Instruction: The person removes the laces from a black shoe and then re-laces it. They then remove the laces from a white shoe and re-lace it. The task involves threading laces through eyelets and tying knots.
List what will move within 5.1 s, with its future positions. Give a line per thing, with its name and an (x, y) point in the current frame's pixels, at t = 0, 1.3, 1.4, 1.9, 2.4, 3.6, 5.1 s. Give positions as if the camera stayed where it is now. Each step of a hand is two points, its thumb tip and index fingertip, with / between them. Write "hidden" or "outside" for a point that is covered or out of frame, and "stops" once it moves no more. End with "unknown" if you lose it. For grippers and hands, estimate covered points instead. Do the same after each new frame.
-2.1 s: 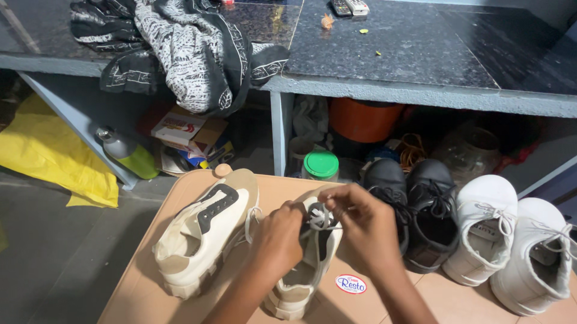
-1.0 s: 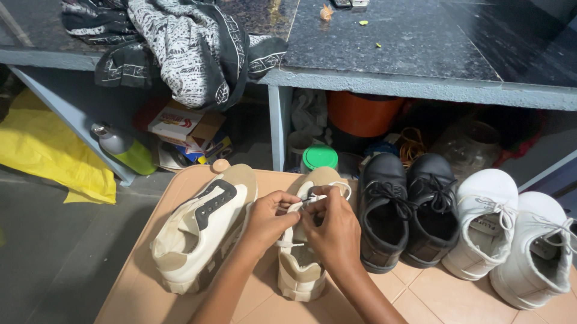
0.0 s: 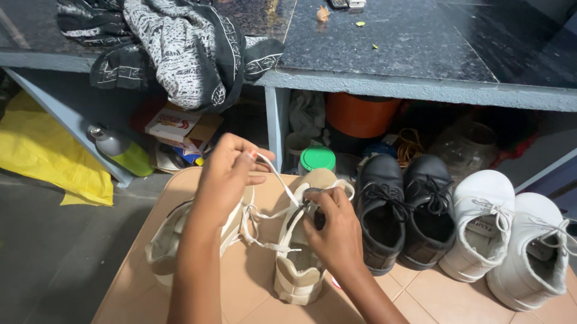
cream and tan sneaker: (302, 245) (306, 241) (306, 241) (305, 241) (306, 239) (306, 240) (316, 246)
white shoelace: (288, 193) (297, 209) (312, 209) (303, 209) (305, 212) (306, 182) (311, 200)
left hand: (253, 150)/(256, 151) (269, 204)/(283, 190) (281, 246)/(299, 187) (292, 194)/(297, 190) (295, 204)/(296, 194) (291, 159)/(302, 130) (316, 220)/(314, 221)
right hand: (308, 222)/(309, 199) (326, 179)/(323, 175) (321, 181)/(317, 177) (306, 217)/(311, 210) (322, 206)/(324, 206) (321, 184)/(319, 172) (335, 224)/(333, 219)

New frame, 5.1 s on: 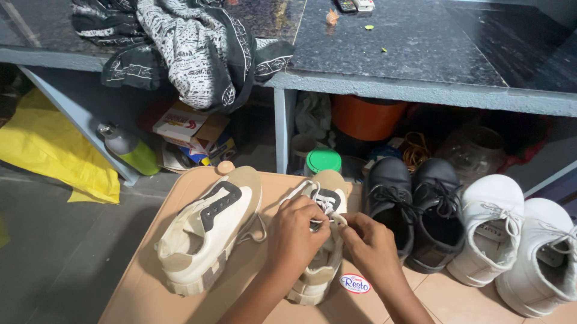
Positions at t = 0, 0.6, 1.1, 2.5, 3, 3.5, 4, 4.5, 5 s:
cream and tan sneaker: (325, 248) (323, 245) (319, 238) (316, 238) (317, 240) (312, 242) (308, 249) stops
white shoelace: (320, 202) (322, 202) (341, 209) (330, 209) (339, 215) (320, 208) (311, 211) (316, 205) (313, 204)
left hand: (325, 221)/(322, 222) (326, 222)/(324, 221) (317, 230)/(303, 215) (266, 172)/(258, 160) (308, 229)/(306, 212) (303, 226)/(301, 219) (298, 226)/(300, 219) (299, 216)/(301, 220) (300, 212)/(294, 206)
right hand: (343, 226)/(341, 221) (342, 223)/(339, 212) (416, 172)/(412, 172) (551, 167)/(543, 162) (409, 170)/(417, 150) (340, 193)/(335, 189) (308, 227)/(315, 205) (314, 223)/(319, 191) (314, 226)/(315, 195)

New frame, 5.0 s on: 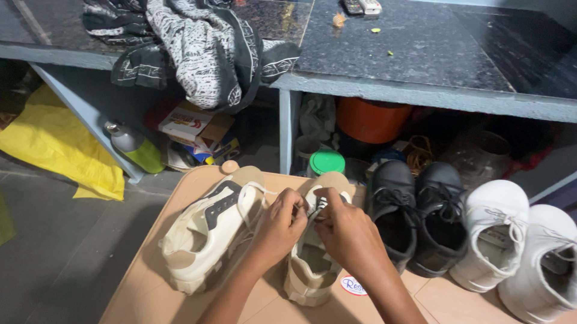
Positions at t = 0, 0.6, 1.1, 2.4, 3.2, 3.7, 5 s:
cream and tan sneaker: (312, 243) (316, 240) (316, 241) (317, 242) (326, 223) (326, 219) (326, 218)
white shoelace: (317, 203) (300, 206) (284, 212) (336, 185) (335, 181) (326, 184) (330, 189)
left hand: (304, 210)/(298, 205) (212, 139)/(219, 135) (215, 150)/(217, 147) (286, 162)/(304, 157) (326, 179)/(335, 173) (326, 198)/(324, 197) (323, 190)/(324, 193)
right hand: (317, 225)/(319, 194) (350, 209)/(344, 198) (337, 214)/(331, 213) (364, 180)/(357, 182) (339, 201)/(344, 193) (339, 203)/(342, 197) (352, 197)/(349, 194)

